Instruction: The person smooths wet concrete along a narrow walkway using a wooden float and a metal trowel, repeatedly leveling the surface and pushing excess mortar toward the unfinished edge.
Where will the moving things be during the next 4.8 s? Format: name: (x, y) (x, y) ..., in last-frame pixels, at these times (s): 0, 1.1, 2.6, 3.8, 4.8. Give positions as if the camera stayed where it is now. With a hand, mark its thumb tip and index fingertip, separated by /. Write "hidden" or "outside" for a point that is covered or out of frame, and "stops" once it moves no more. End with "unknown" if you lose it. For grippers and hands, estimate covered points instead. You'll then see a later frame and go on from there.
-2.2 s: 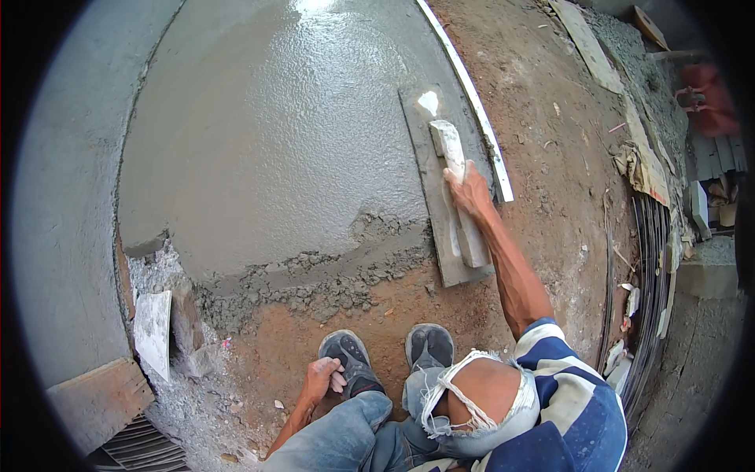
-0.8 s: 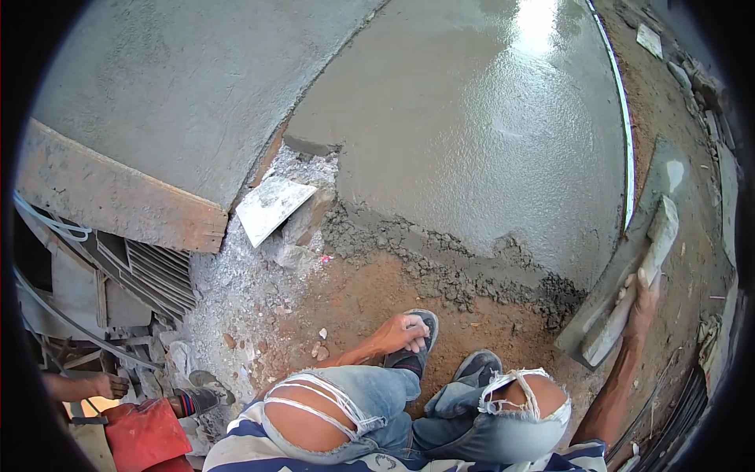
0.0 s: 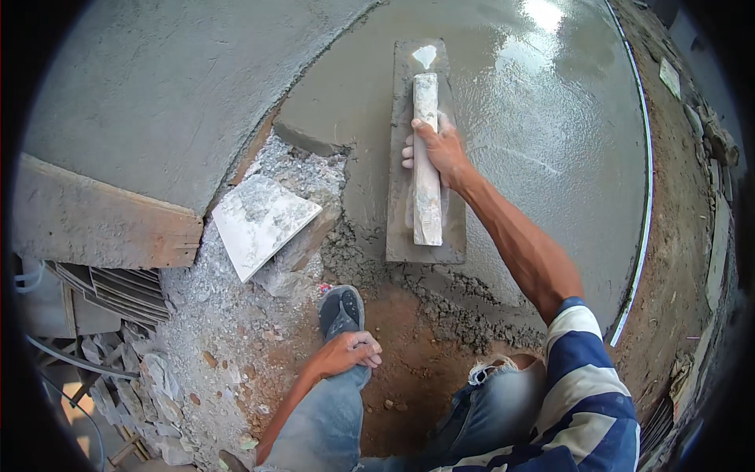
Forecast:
wooden concrete float with pale handle: (426, 153) (330, 103) (340, 96) (497, 144) (397, 149)
left hand: (378, 348)/(379, 354) (342, 357)/(355, 374) (348, 352)/(354, 369) (348, 344)/(351, 364) (347, 341)/(350, 361)
right hand: (417, 122)/(421, 123) (324, 81)/(335, 81) (331, 74)/(342, 76) (498, 111)/(501, 118) (384, 128)/(390, 130)

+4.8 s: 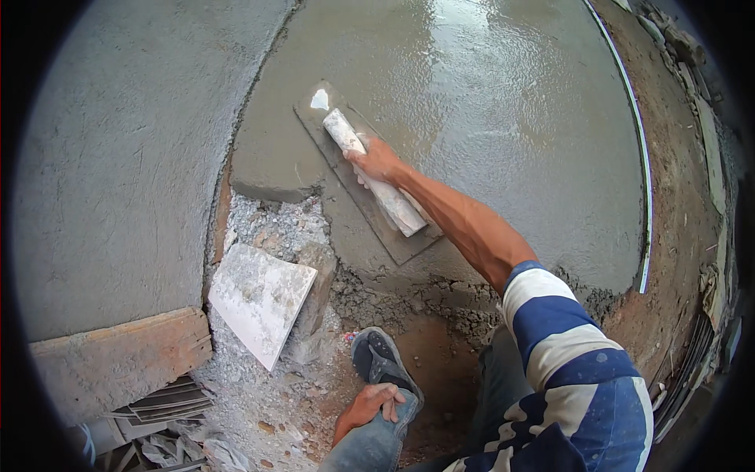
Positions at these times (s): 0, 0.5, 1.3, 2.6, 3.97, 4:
wooden concrete float with pale handle: (369, 172) (322, 149) (410, 101) (387, 90) (608, 253) (613, 260)
right hand: (347, 155)/(354, 153) (300, 129)/(310, 127) (391, 71)/(398, 81) (367, 68)/(376, 70) (620, 239)/(618, 234) (625, 248)/(623, 242)

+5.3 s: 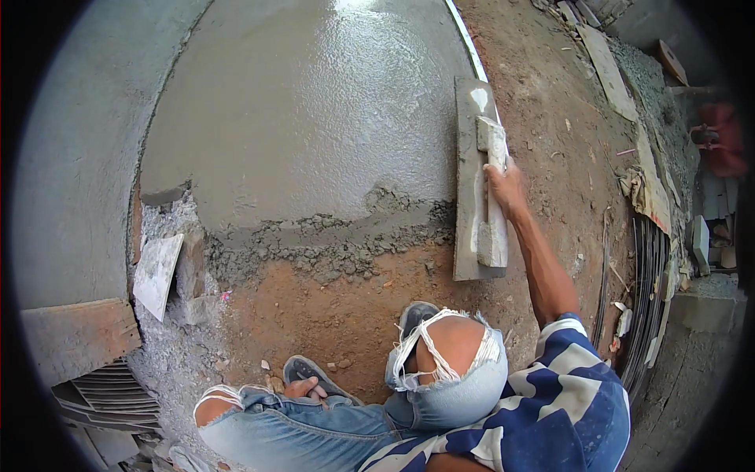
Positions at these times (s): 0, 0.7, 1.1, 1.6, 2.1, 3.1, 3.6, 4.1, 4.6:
wooden concrete float with pale handle: (484, 181) (411, 133) (336, 133) (268, 181) (256, 181) (312, 146) (443, 164) (410, 140) (312, 135)
left hand: (313, 380)/(323, 395) (332, 374)/(341, 389) (334, 376)/(343, 390) (333, 376)/(342, 391) (329, 376)/(340, 390) stops
right hand: (490, 167)/(496, 162) (401, 111)/(415, 113) (316, 115)/(331, 113) (247, 172)/(260, 156) (240, 173)/(250, 157) (296, 125)/(314, 114) (434, 138)/(453, 141) (403, 112)/(422, 116) (287, 117)/(304, 110)

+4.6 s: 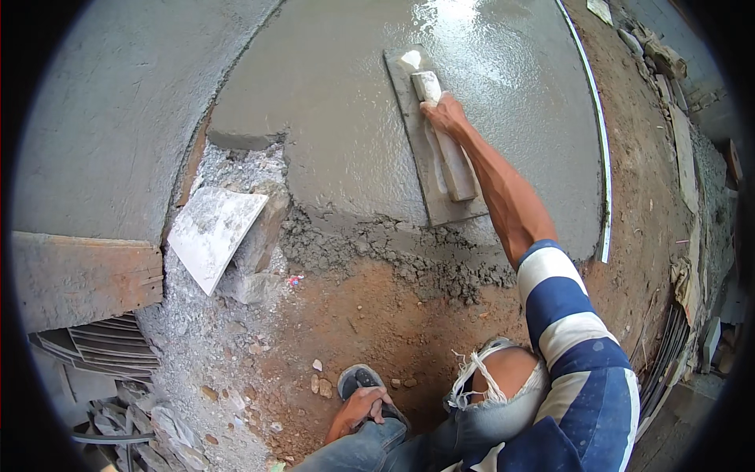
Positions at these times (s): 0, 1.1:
wooden concrete float with pale handle: (438, 133) (365, 132)
right hand: (419, 105)/(435, 104) (352, 103)/(367, 100)

